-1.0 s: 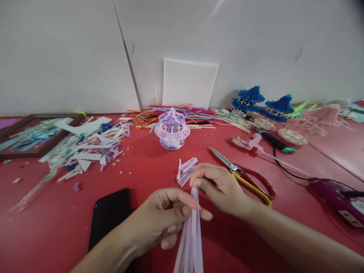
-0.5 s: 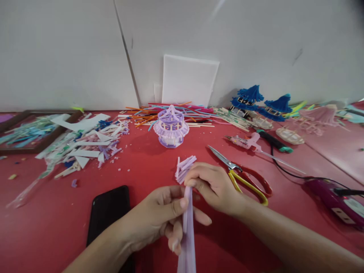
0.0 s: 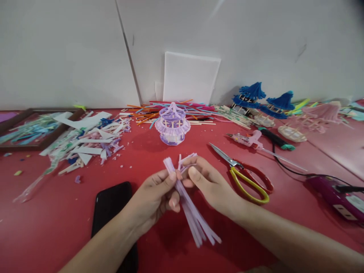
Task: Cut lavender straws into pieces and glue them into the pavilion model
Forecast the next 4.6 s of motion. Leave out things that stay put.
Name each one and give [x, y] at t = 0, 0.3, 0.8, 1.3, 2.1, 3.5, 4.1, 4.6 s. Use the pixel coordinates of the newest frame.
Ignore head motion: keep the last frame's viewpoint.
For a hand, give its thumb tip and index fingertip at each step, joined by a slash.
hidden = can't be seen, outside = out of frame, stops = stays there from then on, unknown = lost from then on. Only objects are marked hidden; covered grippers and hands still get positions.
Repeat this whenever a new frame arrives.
bundle of lavender straws: [189, 205] [177, 183] [180, 180] [181, 237] [154, 244] [174, 172] [171, 156] [172, 169]
left hand: [182, 174]/[183, 180] [169, 167]/[172, 169] [177, 172]/[179, 177] [200, 205]/[197, 225] [190, 202]/[194, 216] [186, 187]/[186, 190] [175, 178]/[170, 169] [178, 178]/[179, 165]
right hand: [185, 169]/[180, 171] [176, 178]/[174, 194] [192, 177]/[187, 174] [191, 191]/[180, 188] [190, 195]/[190, 203] [178, 193]/[179, 198] [163, 197]/[173, 206] [195, 190]/[191, 186]

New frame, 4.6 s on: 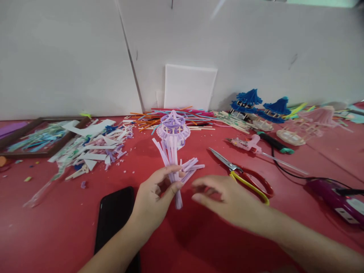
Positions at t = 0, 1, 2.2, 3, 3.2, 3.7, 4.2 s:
bundle of lavender straws: [173, 173] [186, 190] [191, 203] [193, 205] [192, 205] [179, 169] [201, 189]
scissors with yellow and red handles: [237, 171] [250, 203] [238, 207] [238, 209] [237, 208] [246, 174] [243, 174]
small bunch of short lavender straws: hidden hidden hidden hidden hidden [185, 207] [192, 237]
left hand: [180, 182]/[181, 169] [194, 201]/[193, 174] [202, 215]/[199, 183] [205, 223]/[202, 186] [205, 222]/[201, 184] [193, 197]/[186, 170] [208, 237]/[210, 198]
right hand: [196, 193]/[193, 190] [245, 215]/[258, 206] [235, 222]/[246, 212] [241, 226]/[246, 228] [238, 222]/[246, 229] [243, 180]/[252, 182] [198, 177]/[190, 190]

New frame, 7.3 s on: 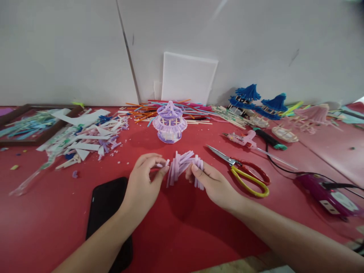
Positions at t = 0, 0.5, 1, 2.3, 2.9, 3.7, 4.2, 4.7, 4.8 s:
bundle of lavender straws: [198, 174] [197, 174] [204, 173] [200, 165] [199, 176] [187, 177] [188, 182] [182, 169] [181, 168]
left hand: [165, 165]/[165, 163] [161, 158]/[163, 156] [183, 178]/[176, 169] [183, 168]/[180, 170] [184, 174]/[181, 174] [192, 182]/[189, 177] [193, 178]/[200, 189] [187, 171]/[192, 173] [187, 171]/[191, 171]
right hand: [191, 164]/[189, 178] [190, 164]/[188, 180] [185, 173]/[189, 181] [190, 168]/[192, 177] [182, 184]/[189, 182] [180, 183]/[178, 188] [189, 195]/[190, 204] [184, 180]/[188, 184] [184, 180]/[189, 183]

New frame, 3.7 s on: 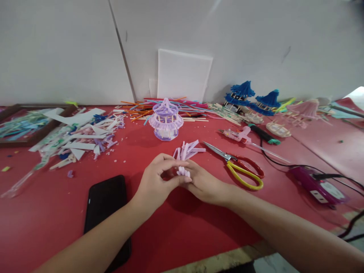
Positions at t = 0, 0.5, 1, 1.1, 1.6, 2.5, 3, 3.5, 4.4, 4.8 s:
bundle of lavender straws: [183, 173] [184, 177] [178, 165] [178, 165] [174, 160] [176, 163] [178, 163] [183, 170] [190, 172] [192, 165]
left hand: [189, 177]/[185, 173] [189, 173]/[195, 184] [183, 167]/[188, 169] [183, 167]/[187, 167] [180, 157]/[180, 157] [185, 165]/[185, 149] [184, 167]/[186, 166] [180, 176]/[184, 182] [185, 175]/[188, 183] [186, 176]/[194, 173]
right hand: [177, 179]/[175, 184] [185, 189]/[186, 198] [181, 176]/[185, 180] [180, 176]/[186, 179] [186, 175]/[182, 172] [189, 172]/[183, 173] [186, 177]/[182, 178] [183, 174]/[176, 167] [188, 172]/[187, 177] [187, 168]/[184, 170]

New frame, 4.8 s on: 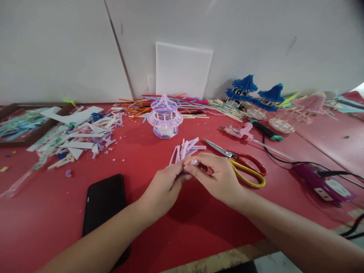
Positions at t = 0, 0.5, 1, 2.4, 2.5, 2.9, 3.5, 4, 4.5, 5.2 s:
bundle of lavender straws: [191, 164] [183, 167] [174, 158] [175, 159] [175, 161] [174, 161] [177, 162] [182, 170] [184, 168] [183, 165]
left hand: [186, 174]/[194, 172] [180, 175]/[186, 167] [184, 160]/[182, 160] [181, 158]/[185, 153] [182, 159]/[185, 157] [183, 160]/[182, 160] [187, 164]/[187, 171] [184, 176]/[193, 177] [183, 178]/[192, 173] [186, 174]/[191, 172]
right hand: [186, 166]/[183, 169] [183, 174]/[182, 176] [186, 180]/[182, 179] [186, 183]/[181, 179] [186, 182]/[184, 178] [187, 183]/[184, 180] [186, 183]/[189, 169] [190, 173]/[181, 169] [187, 182]/[177, 161] [191, 171]/[182, 153]

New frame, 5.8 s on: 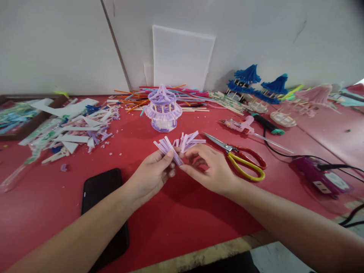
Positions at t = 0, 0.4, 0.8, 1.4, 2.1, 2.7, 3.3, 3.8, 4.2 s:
bundle of lavender straws: [169, 150] [171, 152] [171, 152] [156, 147] [155, 149] [157, 151] [152, 148] stops
short lavender straw piece: hidden hidden [179, 159] [190, 136] [175, 156] [177, 158] [175, 155] stops
short lavender straw piece: hidden hidden hidden hidden hidden [176, 150] [181, 156] [180, 158] [187, 149]
left hand: [179, 151]/[181, 153] [183, 154]/[184, 156] [184, 157]/[184, 153] [166, 147]/[169, 150] [176, 148]/[171, 154] [179, 151]/[175, 152] [177, 147]/[172, 152] [179, 150]/[176, 154] [177, 148]/[172, 154]
right hand: [183, 166]/[184, 162] [183, 167]/[184, 168] [184, 163]/[187, 168] [194, 149]/[202, 149] [181, 149]/[182, 145] [179, 155]/[182, 153] [180, 158]/[181, 158] [177, 164]/[179, 165] [187, 151]/[185, 153]

